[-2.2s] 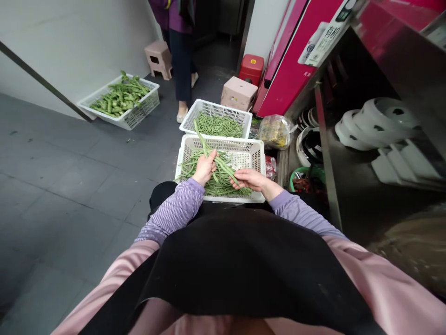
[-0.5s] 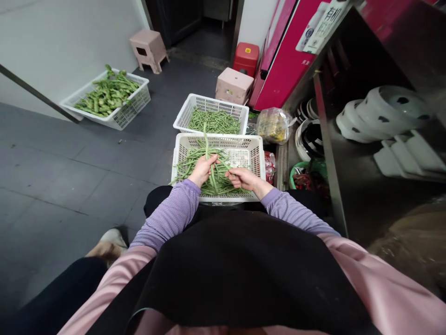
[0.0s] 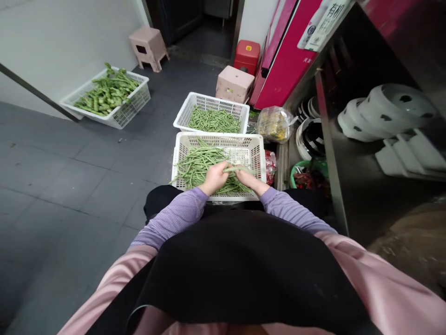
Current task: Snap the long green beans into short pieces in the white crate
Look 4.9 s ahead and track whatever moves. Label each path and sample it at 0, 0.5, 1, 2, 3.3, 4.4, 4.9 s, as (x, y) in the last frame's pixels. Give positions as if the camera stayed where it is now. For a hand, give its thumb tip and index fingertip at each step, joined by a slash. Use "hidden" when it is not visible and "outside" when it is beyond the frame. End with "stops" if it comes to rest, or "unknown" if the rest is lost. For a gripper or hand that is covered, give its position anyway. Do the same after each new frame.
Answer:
small bunch of long green beans: (229, 169) (227, 170) (214, 161) (211, 161) (221, 161) (209, 157) (216, 160)
left hand: (230, 167)/(228, 169) (240, 174)/(237, 176) (221, 161)/(219, 163) (217, 149)/(217, 160) (230, 163)/(225, 166) (210, 141)/(211, 154) (217, 148)/(224, 157)
right hand: (231, 168)/(235, 173) (232, 167)/(234, 173) (224, 166)/(228, 172) (229, 168)/(233, 178) (232, 172)/(236, 175) (224, 178)/(231, 181) unknown

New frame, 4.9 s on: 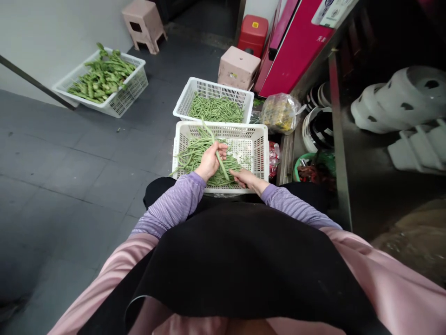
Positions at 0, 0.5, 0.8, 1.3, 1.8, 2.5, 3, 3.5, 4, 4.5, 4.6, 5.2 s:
small bunch of long green beans: (217, 152) (224, 152) (232, 161) (229, 161) (244, 174) hidden hidden hidden hidden hidden hidden hidden
large bunch of long green beans: hidden hidden hidden hidden hidden hidden (203, 152) (209, 156) (222, 148) (217, 153) (217, 154) (218, 160)

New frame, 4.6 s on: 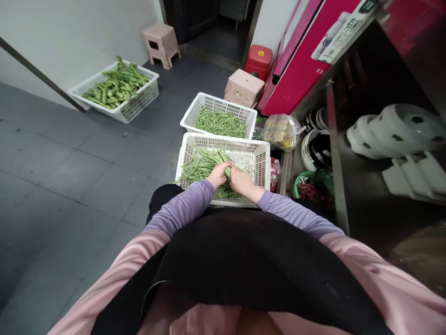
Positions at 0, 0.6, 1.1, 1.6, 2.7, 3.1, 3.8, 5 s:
large bunch of long green beans: (222, 166) (223, 172) (226, 175) (228, 175) (219, 162) (216, 160) (219, 162) (222, 172)
left hand: (233, 160)/(230, 163) (231, 166)/(227, 166) (238, 172)/(235, 169) (237, 174)/(235, 170) (227, 157)/(226, 159) (226, 154)/(222, 157) (231, 162)/(226, 163) (232, 162)/(227, 166)
right hand: (230, 181)/(228, 168) (260, 169)/(257, 165) (231, 174)/(238, 177) (235, 160)/(240, 159) (238, 169)/(234, 168) (236, 174)/(237, 179) (256, 150)/(255, 160) (244, 165)/(245, 169)

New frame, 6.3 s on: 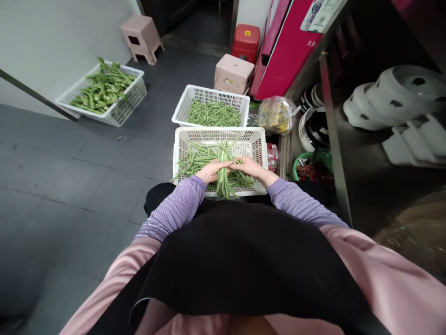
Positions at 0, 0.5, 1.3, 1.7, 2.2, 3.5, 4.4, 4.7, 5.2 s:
large bunch of long green beans: (223, 168) (211, 159) (226, 157) (219, 157) (218, 154) (209, 156) (207, 157) (213, 159) (207, 152)
left hand: (233, 160)/(227, 162) (217, 150)/(213, 152) (232, 163)/(229, 159) (228, 160)/(224, 158) (226, 155)/(221, 154) (217, 145)/(213, 149) (212, 141)/(211, 148) (218, 144)/(217, 150) (216, 144)/(211, 147)
right hand: (227, 166)/(232, 168) (230, 178)/(229, 171) (232, 159)/(235, 166) (226, 162)/(231, 166) (238, 154)/(241, 154) (235, 168)/(239, 170) (242, 163)/(247, 159) (230, 162)/(232, 168) (232, 166)/(238, 171)

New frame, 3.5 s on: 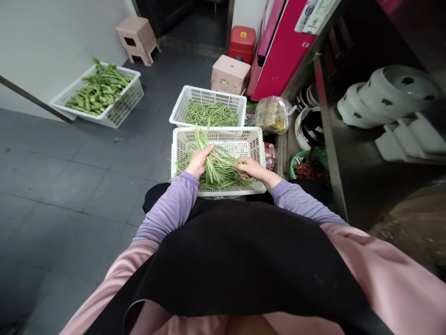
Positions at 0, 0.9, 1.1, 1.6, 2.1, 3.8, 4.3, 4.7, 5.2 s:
large bunch of long green beans: (207, 155) (205, 156) (211, 159) (205, 152) (219, 155) (214, 181) (215, 182) (213, 181) (209, 162)
left hand: (215, 144)/(211, 148) (210, 141)/(209, 148) (216, 143)/(214, 149) (214, 144)/(209, 146) (231, 158)/(223, 156) unknown
right hand: (233, 167)/(237, 169) (240, 163)/(245, 159) (228, 161)/(230, 167) (230, 165)/(236, 170) (230, 159)/(235, 166) (218, 184)/(224, 183) (223, 185)/(226, 186) (219, 182)/(224, 185) (226, 168)/(231, 169)

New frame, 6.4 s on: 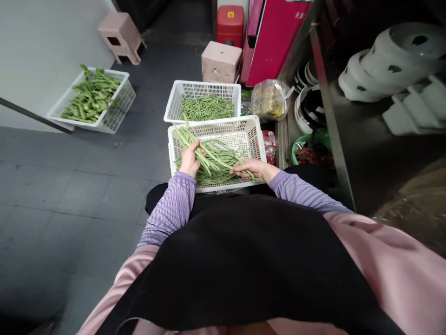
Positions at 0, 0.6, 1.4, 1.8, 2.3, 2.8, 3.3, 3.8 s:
large bunch of long green beans: (196, 152) (196, 148) (204, 153) (213, 165) (210, 160) (206, 154) (210, 165) (211, 170)
left hand: (199, 139)/(198, 142) (205, 140)/(202, 145) (214, 146)/(212, 149) (220, 154)/(217, 157) (218, 151)/(218, 152) (217, 151)/(214, 151) (220, 161)/(217, 165) (222, 166)/(218, 169)

